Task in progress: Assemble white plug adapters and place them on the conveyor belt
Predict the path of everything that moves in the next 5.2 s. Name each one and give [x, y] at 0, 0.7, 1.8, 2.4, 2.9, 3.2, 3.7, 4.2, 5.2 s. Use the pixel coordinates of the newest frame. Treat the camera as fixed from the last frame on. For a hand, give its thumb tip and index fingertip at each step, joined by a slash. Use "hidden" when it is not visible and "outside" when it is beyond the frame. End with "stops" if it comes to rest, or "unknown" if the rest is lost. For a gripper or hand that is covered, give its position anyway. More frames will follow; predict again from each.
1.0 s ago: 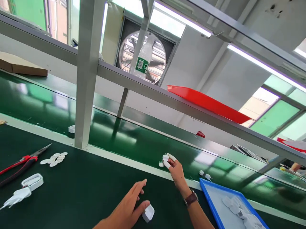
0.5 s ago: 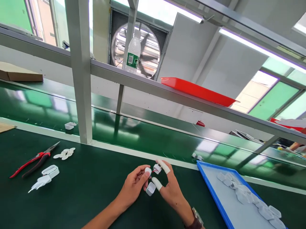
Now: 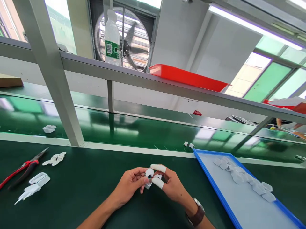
white adapter housing: [148, 184] [146, 173] [149, 174] [151, 176] [152, 176] [153, 177] [156, 171] [150, 165] hidden
white plug with wired circuit board: [154, 174] [163, 169] [163, 168] [166, 173] [166, 175] [165, 175] [167, 174] [154, 173] hidden
left hand: [151, 177]/[152, 175] [146, 178]/[148, 168] [148, 174]/[151, 169] [151, 177]/[153, 173] [151, 177]/[155, 174] [151, 176]/[155, 176] [149, 176]/[151, 166] [144, 167]/[148, 159] unknown
right hand: [153, 180]/[150, 167] [160, 180]/[157, 172] [161, 183]/[157, 173] [156, 186]/[150, 176] [156, 185]/[154, 177] [157, 188]/[154, 177] [158, 180]/[156, 171] [157, 182]/[155, 172] [208, 177]/[207, 173]

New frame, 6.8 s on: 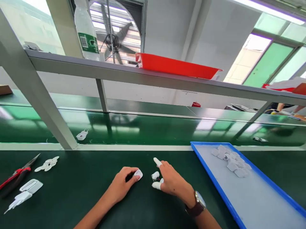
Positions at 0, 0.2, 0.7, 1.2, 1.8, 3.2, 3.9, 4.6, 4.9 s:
white plug with wired circuit board: [157, 177] [155, 177] [151, 179] [147, 181] [152, 170] [144, 177] [149, 178] [147, 180] [148, 180]
left hand: [138, 175]/[140, 171] [138, 175]/[140, 164] [142, 180]/[144, 171] [144, 185]/[142, 170] [139, 176]/[142, 168] [138, 170]/[141, 171] [140, 171]/[143, 176] [139, 170]/[142, 177] [140, 172]/[142, 180]
right hand: [157, 184]/[152, 164] [163, 180]/[155, 174] [149, 183]/[143, 170] [147, 186]/[142, 176] [154, 173]/[151, 167] [151, 184]/[144, 175] [148, 187]/[139, 176] [148, 183]/[142, 174] [149, 186]/[139, 178]

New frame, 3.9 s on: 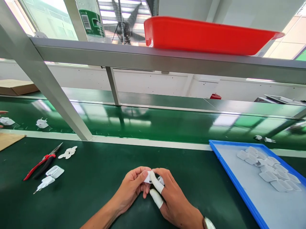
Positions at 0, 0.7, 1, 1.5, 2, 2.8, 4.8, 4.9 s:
white plug with wired circuit board: [159, 180] [158, 183] [158, 183] [163, 181] [154, 181] [157, 159] [111, 127] [111, 127]
white adapter housing: [148, 177] [148, 178] [148, 181] [153, 175] [149, 176] [148, 153] [112, 129] [112, 129]
white plug with wired circuit board: [264, 139] [264, 139] [264, 139] [264, 139] [264, 139] [264, 139] [191, 134] [188, 138]
left hand: [149, 171]/[153, 175] [149, 171]/[152, 177] [150, 172]/[152, 180] [153, 183]/[154, 169] [150, 181]/[152, 170] [146, 157]/[150, 150] unknown
right hand: [158, 188]/[149, 177] [159, 185]/[152, 175] [159, 188]/[148, 179] [161, 181]/[155, 173] [153, 181]/[151, 173] [169, 169]/[163, 163] [190, 135]/[192, 131] [188, 139]/[189, 135]

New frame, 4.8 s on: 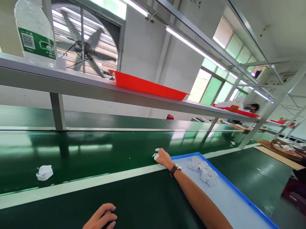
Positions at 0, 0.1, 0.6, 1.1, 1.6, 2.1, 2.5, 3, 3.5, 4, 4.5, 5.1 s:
white plug with wired circuit board: [156, 156] [153, 162] [164, 194] [164, 194] [164, 194] [151, 204] [120, 225] [117, 228] [126, 212] [120, 222] [118, 225] [124, 225]
white adapter housing: hidden hidden [204, 172] [180, 190] [137, 221] [109, 222] outside [106, 216] [107, 220] [107, 224] [108, 228] outside
right hand: [155, 157]/[156, 153] [153, 162]/[154, 158] [196, 177]/[197, 172] unknown

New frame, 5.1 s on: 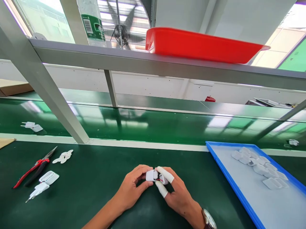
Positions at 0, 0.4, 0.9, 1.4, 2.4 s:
white plug with wired circuit board: [161, 177] [161, 179] [160, 181] [162, 182] [153, 170]
white adapter housing: [150, 176] [150, 177] [150, 178] [150, 178] [146, 162]
left hand: [151, 182]/[154, 172] [154, 183]/[156, 174] [154, 185]/[156, 175] [153, 184]/[155, 172] [146, 164]/[150, 157]

